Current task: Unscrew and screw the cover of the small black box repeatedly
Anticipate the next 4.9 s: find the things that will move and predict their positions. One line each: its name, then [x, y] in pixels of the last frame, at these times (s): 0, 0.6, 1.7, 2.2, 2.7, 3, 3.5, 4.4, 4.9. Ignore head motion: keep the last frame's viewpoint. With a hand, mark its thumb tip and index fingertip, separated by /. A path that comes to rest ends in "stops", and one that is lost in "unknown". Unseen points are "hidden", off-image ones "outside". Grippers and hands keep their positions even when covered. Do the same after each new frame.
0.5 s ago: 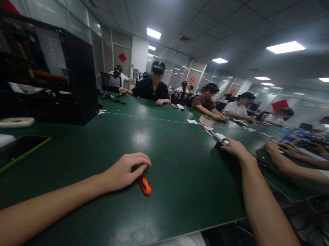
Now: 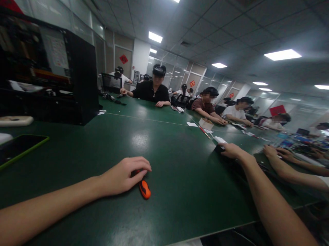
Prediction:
orange and black screwdriver: [143, 187] [141, 179] [148, 163] [148, 165] [174, 141] [171, 141] [173, 142] [176, 139] [173, 139]
small black box: hidden [245, 171] [148, 176] [147, 174] [151, 177] stops
flat black box cover: hidden [246, 166] [148, 172] stops
left hand: [146, 171]/[152, 173] [138, 181]/[145, 180] [145, 166]/[151, 162] [145, 168]/[151, 164] [149, 177]/[155, 167] [149, 178]/[157, 166] [149, 182]/[156, 165] stops
right hand: [218, 150]/[218, 146] [245, 169]/[251, 170] [148, 185]/[145, 172] [149, 172]/[149, 165] [179, 139]/[182, 122] [173, 136]/[173, 120] [163, 149]/[175, 127] [168, 141]/[178, 124] [165, 147]/[175, 123]

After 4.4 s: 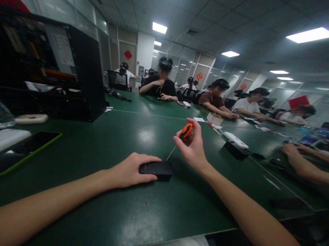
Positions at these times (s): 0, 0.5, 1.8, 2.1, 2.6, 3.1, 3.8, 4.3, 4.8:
small black box: [157, 173] [156, 173] [157, 173] [157, 173] [157, 172] [157, 173] [161, 172] [164, 171] [159, 174]
flat black box cover: [157, 167] [156, 168] [157, 168] [157, 169] [157, 167] [157, 169] [160, 168] [164, 167] [159, 170]
left hand: [156, 178]/[162, 162] [156, 178]/[163, 162] [155, 178]/[162, 162] [155, 178]/[162, 161] [155, 178]/[163, 161] [155, 178]/[162, 161] [160, 177]/[165, 162] [164, 176]/[168, 161] [158, 179]/[164, 164]
right hand: [174, 138]/[185, 120] [171, 143]/[182, 118] [171, 147]/[179, 118] [171, 146]/[179, 118] [172, 146]/[179, 118] [169, 145]/[179, 118] [182, 137]/[189, 125] [183, 133]/[187, 127] [180, 136]/[184, 130]

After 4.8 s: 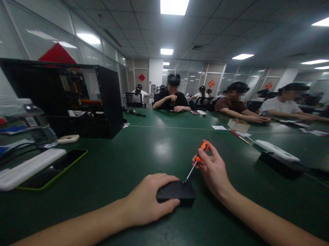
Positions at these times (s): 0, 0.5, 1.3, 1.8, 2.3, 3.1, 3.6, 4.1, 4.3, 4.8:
orange and black screwdriver: [200, 154] [197, 147] [187, 158] [189, 162] [190, 167] [180, 162] [183, 161] [192, 163] [210, 179] [236, 183]
flat black box cover: [177, 190] [175, 189] [174, 189] [174, 189] [173, 189] [170, 190] [173, 190] [174, 188] [175, 191] [175, 193]
left hand: [177, 201]/[182, 183] [175, 202]/[181, 181] [177, 202]/[181, 186] [177, 203]/[182, 187] [178, 199]/[181, 192] [177, 202]/[178, 193] [176, 201]/[181, 191] [177, 203]/[182, 187] stops
right hand: [197, 149]/[201, 141] [192, 153]/[198, 123] [182, 170]/[187, 139] [184, 174]/[190, 144] [185, 178]/[191, 148] [181, 185]/[171, 141] [182, 184]/[175, 151] [186, 178]/[189, 164] [206, 185]/[204, 186] [238, 192]/[227, 192]

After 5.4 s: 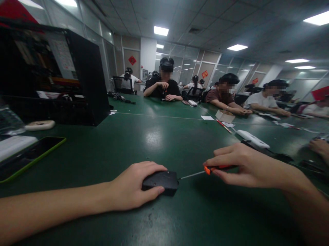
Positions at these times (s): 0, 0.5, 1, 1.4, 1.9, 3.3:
orange and black screwdriver: [216, 168] [213, 168] [216, 166] [205, 170] [191, 176] [182, 166]
flat black box cover: [161, 180] [161, 180] [161, 179] [160, 180] [160, 180] [156, 188]
left hand: [162, 190]/[169, 172] [163, 190]/[169, 172] [162, 190]/[169, 173] [162, 191]/[169, 173] [162, 191]/[168, 172] [156, 157]/[160, 159]
right hand: [215, 174]/[206, 175] [212, 174]/[204, 176] [214, 172]/[205, 173] [201, 180]/[196, 179] [183, 188]/[189, 185] [178, 171]/[173, 165]

